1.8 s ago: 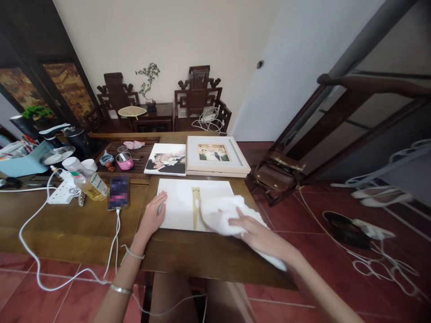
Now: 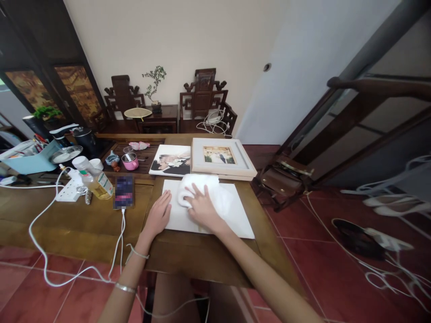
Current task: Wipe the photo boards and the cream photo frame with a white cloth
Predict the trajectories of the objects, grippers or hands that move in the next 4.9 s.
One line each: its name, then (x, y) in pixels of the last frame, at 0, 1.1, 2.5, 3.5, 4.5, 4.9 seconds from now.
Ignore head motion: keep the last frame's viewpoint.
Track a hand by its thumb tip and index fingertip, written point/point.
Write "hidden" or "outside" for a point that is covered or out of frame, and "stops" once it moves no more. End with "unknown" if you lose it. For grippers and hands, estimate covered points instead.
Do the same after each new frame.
white cloth: (201, 194) (201, 220) (236, 218) (230, 195) (210, 191) (210, 232)
right hand: (192, 209)/(184, 199) (202, 244)/(187, 239) (248, 235)/(231, 227) (232, 210)/(221, 207) (199, 193)/(192, 189) (220, 269)/(201, 264)

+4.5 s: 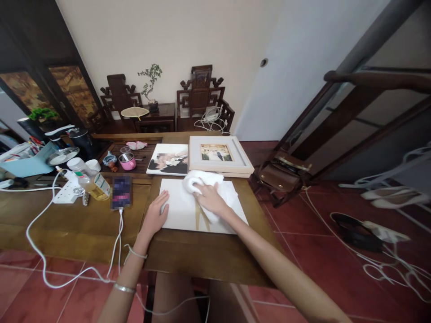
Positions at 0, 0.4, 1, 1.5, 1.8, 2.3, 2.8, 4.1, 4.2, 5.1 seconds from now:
white cloth: (207, 189) (208, 230) (200, 196) (198, 194) (185, 203) (197, 194) (201, 186) (236, 226) (238, 233) (214, 224)
left hand: (169, 205)/(172, 195) (170, 205)/(173, 194) (169, 205)/(172, 195) (170, 204)/(173, 194) (160, 199)/(163, 187) (171, 205)/(174, 195) stops
right hand: (197, 191)/(190, 188) (218, 266)/(199, 262) (194, 218)/(183, 211) (195, 211)/(185, 203) (176, 230)/(165, 224) (190, 203)/(183, 201) (194, 182)/(189, 180) (247, 248)/(233, 248) (252, 258)/(239, 258) (224, 253)/(210, 252)

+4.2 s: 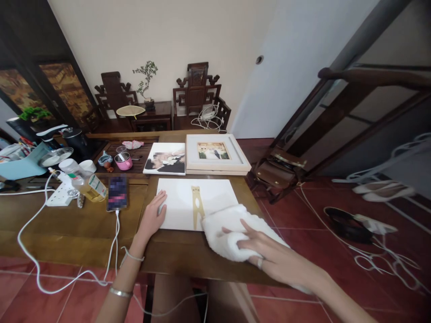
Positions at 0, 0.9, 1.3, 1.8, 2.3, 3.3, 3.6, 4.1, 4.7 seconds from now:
white cloth: (236, 232) (212, 223) (204, 185) (202, 224) (192, 199) (187, 222) (196, 192) (189, 183) (234, 224)
right hand: (249, 256)/(237, 257) (222, 253)/(208, 252) (194, 199)/(187, 193) (207, 255)/(192, 249) (184, 227)/(176, 217) (192, 249)/(181, 252) (193, 202)/(185, 201) (182, 181)/(178, 179) (245, 240)/(232, 234)

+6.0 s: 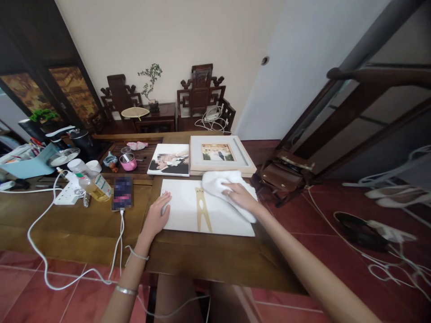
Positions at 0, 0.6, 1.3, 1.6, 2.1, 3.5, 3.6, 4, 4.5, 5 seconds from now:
white cloth: (226, 188) (225, 221) (211, 230) (206, 201) (204, 211) (195, 190) (187, 197) (197, 201) (189, 184) (230, 193)
left hand: (170, 206)/(175, 197) (171, 206)/(175, 197) (170, 206)/(176, 197) (170, 206)/(176, 197) (171, 206)/(176, 197) (171, 204)/(173, 191) (168, 203)/(169, 189) (171, 204)/(175, 195) stops
right hand: (224, 191)/(216, 187) (231, 234)/(220, 233) (216, 259)/(199, 254) (207, 214)/(195, 211) (201, 238)/(188, 234) (186, 208)/(179, 201) (182, 223)/(173, 217) (204, 216)/(193, 217) (181, 189)/(176, 189) (226, 207)/(216, 203)

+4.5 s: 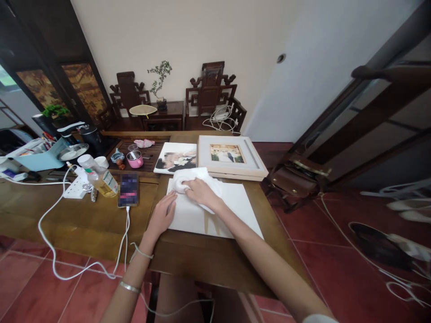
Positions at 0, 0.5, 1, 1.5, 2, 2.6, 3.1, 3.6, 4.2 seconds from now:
white cloth: (195, 184) (238, 195) (237, 196) (248, 234) (236, 190) (221, 197) (198, 222) (249, 194) (252, 221)
left hand: (176, 203)/(180, 195) (176, 203)/(181, 195) (175, 203)/(180, 195) (175, 204)/(180, 196) (175, 204)/(179, 196) (175, 204)/(179, 196) (169, 198)/(171, 187) (173, 203)/(178, 195) (173, 203)/(178, 195)
right hand: (187, 188)/(182, 189) (233, 209)/(223, 205) (241, 212)/(229, 207) (260, 256)/(243, 255) (225, 196)/(216, 191) (222, 211)/(211, 207) (204, 250)/(188, 248) (240, 204)/(232, 199) (257, 240)/(245, 231)

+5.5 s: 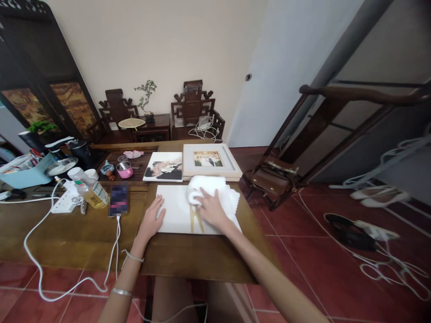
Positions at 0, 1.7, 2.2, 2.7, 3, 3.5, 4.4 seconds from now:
white cloth: (213, 195) (209, 233) (243, 275) (255, 210) (237, 233) (229, 238) (229, 238)
large dark wedding photo board with white back: (194, 209) (178, 245) (185, 247) (165, 243) (159, 233) (156, 218) (157, 193)
small white couple photo board: (164, 167) (164, 167) (164, 167) (164, 167) (164, 167) (162, 167) (155, 158)
left hand: (165, 209)/(167, 200) (143, 287)/(142, 243) unknown
right hand: (201, 205)/(193, 200) (214, 259)/(220, 272) (210, 227)/(203, 225) (244, 234)/(246, 239) (227, 265)/(233, 267) (169, 180)/(166, 173) (164, 163)/(160, 159)

